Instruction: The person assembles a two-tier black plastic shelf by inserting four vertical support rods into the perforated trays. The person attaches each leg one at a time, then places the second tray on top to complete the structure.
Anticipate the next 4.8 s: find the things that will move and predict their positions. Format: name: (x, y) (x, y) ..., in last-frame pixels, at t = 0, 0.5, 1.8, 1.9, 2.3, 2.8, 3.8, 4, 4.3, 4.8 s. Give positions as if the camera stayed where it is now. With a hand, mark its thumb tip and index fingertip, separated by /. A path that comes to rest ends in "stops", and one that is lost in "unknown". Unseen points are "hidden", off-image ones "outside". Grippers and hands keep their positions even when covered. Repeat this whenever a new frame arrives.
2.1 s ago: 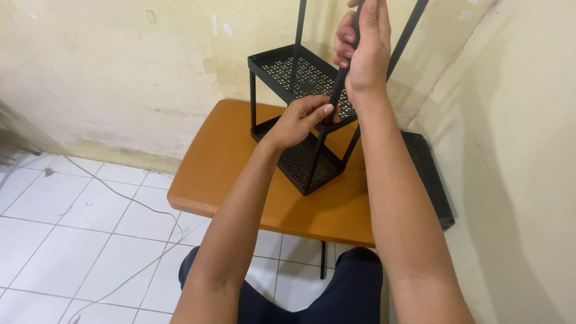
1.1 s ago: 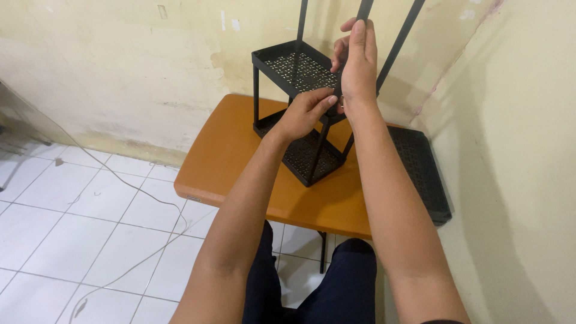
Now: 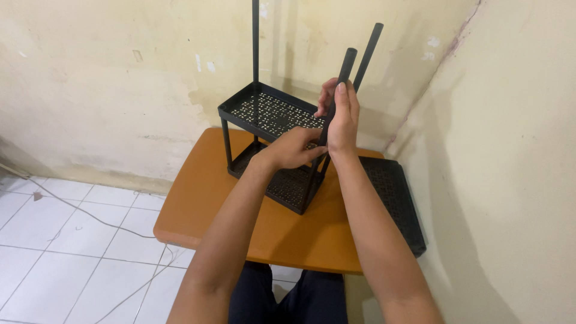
left hand: (325, 151)/(324, 145) (331, 151)/(331, 147) (324, 146)/(317, 143) (325, 146)/(318, 141) (327, 136)/(327, 139) (326, 138)/(325, 141) (325, 142)/(329, 141) (323, 143)/(326, 143) (323, 145)/(323, 146) (321, 140)/(329, 137)
right hand: (342, 81)/(325, 83) (350, 74)/(336, 81) (350, 56)/(335, 65) (349, 56)/(335, 66) (359, 46)/(339, 51) (359, 46)/(339, 56) (356, 58)/(336, 70) (352, 77)/(331, 88) (356, 74)/(333, 97) (342, 83)/(330, 88)

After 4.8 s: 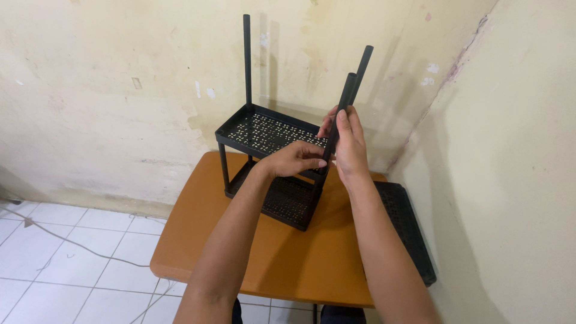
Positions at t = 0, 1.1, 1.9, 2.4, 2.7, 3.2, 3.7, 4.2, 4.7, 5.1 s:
left hand: (323, 165)/(330, 162) (324, 167)/(327, 166) (330, 162)/(324, 163) (330, 154)/(328, 151) (329, 156)/(324, 148) (329, 161)/(323, 155) (324, 168)/(318, 160) (324, 168)/(318, 158) (332, 155)/(341, 148) (330, 158)/(332, 161)
right hand: (343, 111)/(331, 115) (346, 113)/(335, 114) (359, 82)/(337, 94) (357, 78)/(340, 85) (356, 78)/(340, 85) (357, 77)/(339, 87) (347, 103)/(330, 115) (346, 107)/(328, 115) (359, 89)/(340, 87) (357, 85)/(338, 97)

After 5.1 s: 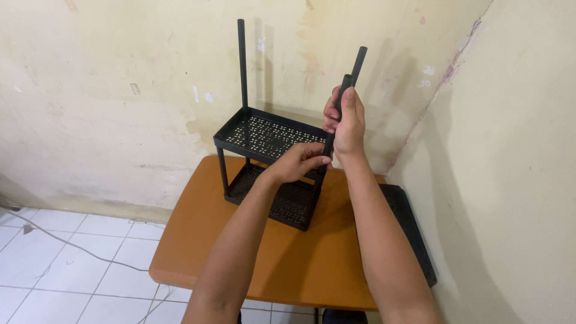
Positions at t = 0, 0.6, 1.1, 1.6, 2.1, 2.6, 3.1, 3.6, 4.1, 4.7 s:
black two-tier plastic shelf: (272, 141) (272, 143) (272, 142) (272, 143) (277, 146) (281, 150) (282, 151) (286, 152) stops
black support rod: (337, 121) (336, 124) (336, 124) (334, 124) (346, 120) (358, 106) (364, 101) stops
left hand: (329, 160)/(331, 164) (325, 157)/(334, 154) (325, 157)/(333, 155) (324, 164)/(321, 169) (305, 163)/(306, 157) (238, 171)/(240, 156) (245, 182)/(239, 164) (256, 185)/(251, 167) (313, 214)/(317, 202) (360, 247)/(363, 235)
right hand: (353, 88)/(334, 100) (355, 79)/(336, 88) (353, 82)/(336, 89) (346, 109)/(330, 120) (357, 100)/(341, 115) (340, 129)/(341, 127) (334, 143)/(337, 138) (354, 140)/(346, 140) (388, 210)/(385, 206) (366, 236)/(372, 225)

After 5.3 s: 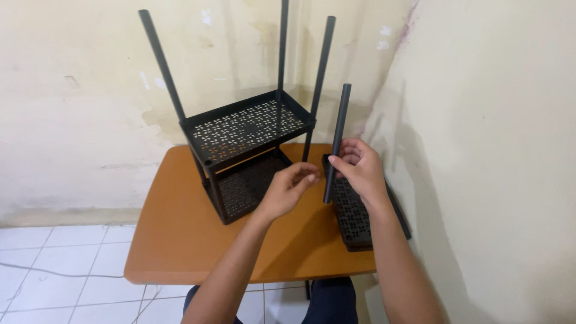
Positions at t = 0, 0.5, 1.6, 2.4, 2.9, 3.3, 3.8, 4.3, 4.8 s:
black two-tier plastic shelf: (249, 133) (249, 133) (243, 149) (245, 147) (243, 148) (244, 148) (241, 148) (262, 133) (263, 134)
black support rod: (337, 143) (202, 100) (173, 120) (170, 118) (170, 119) (171, 121) (170, 121) (168, 118) (170, 123)
left hand: (312, 177)/(316, 171) (214, 159)/(219, 145) (203, 162)/(204, 149) (204, 159)/(208, 156) (205, 160)/(211, 155) (208, 159)/(210, 152) (206, 159)/(213, 155) (206, 155)/(210, 155) (209, 159)/(218, 165)
right hand: (331, 157)/(336, 147) (213, 129)/(215, 110) (174, 108)/(181, 95) (173, 101)/(172, 86) (165, 79)/(174, 77) (169, 81)/(170, 76) (165, 73)/(174, 77) (171, 66)/(164, 59) (185, 60)/(177, 81)

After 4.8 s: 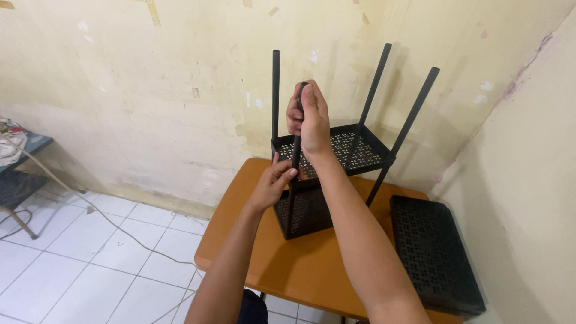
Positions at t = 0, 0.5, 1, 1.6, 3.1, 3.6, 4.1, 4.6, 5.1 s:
left hand: (294, 169)/(300, 176) (292, 163)/(305, 162) (294, 168)/(301, 168) (292, 159)/(299, 154) (294, 164)/(300, 172) (292, 164)/(304, 165) (292, 162)/(301, 170) (293, 161)/(300, 170) (293, 164)/(304, 164)
right hand: (311, 84)/(297, 100) (305, 85)/(286, 89) (307, 93)/(290, 90) (303, 98)/(291, 106) (298, 84)/(291, 93) (296, 84)/(290, 94) (293, 93)/(289, 105) (289, 92)/(287, 102) (302, 92)/(293, 90)

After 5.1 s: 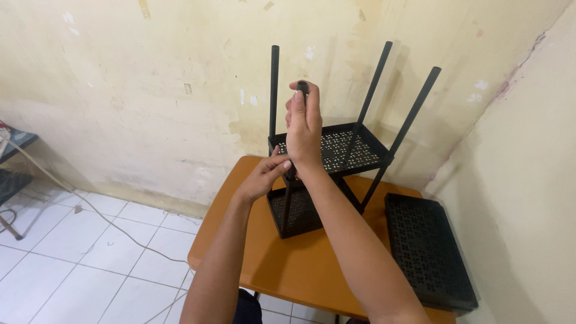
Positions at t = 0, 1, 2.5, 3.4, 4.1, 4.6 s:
right hand: (299, 92)/(290, 89) (299, 87)/(289, 99) (302, 97)/(290, 111) (306, 75)/(294, 91) (299, 97)/(287, 100) (305, 95)/(293, 109)

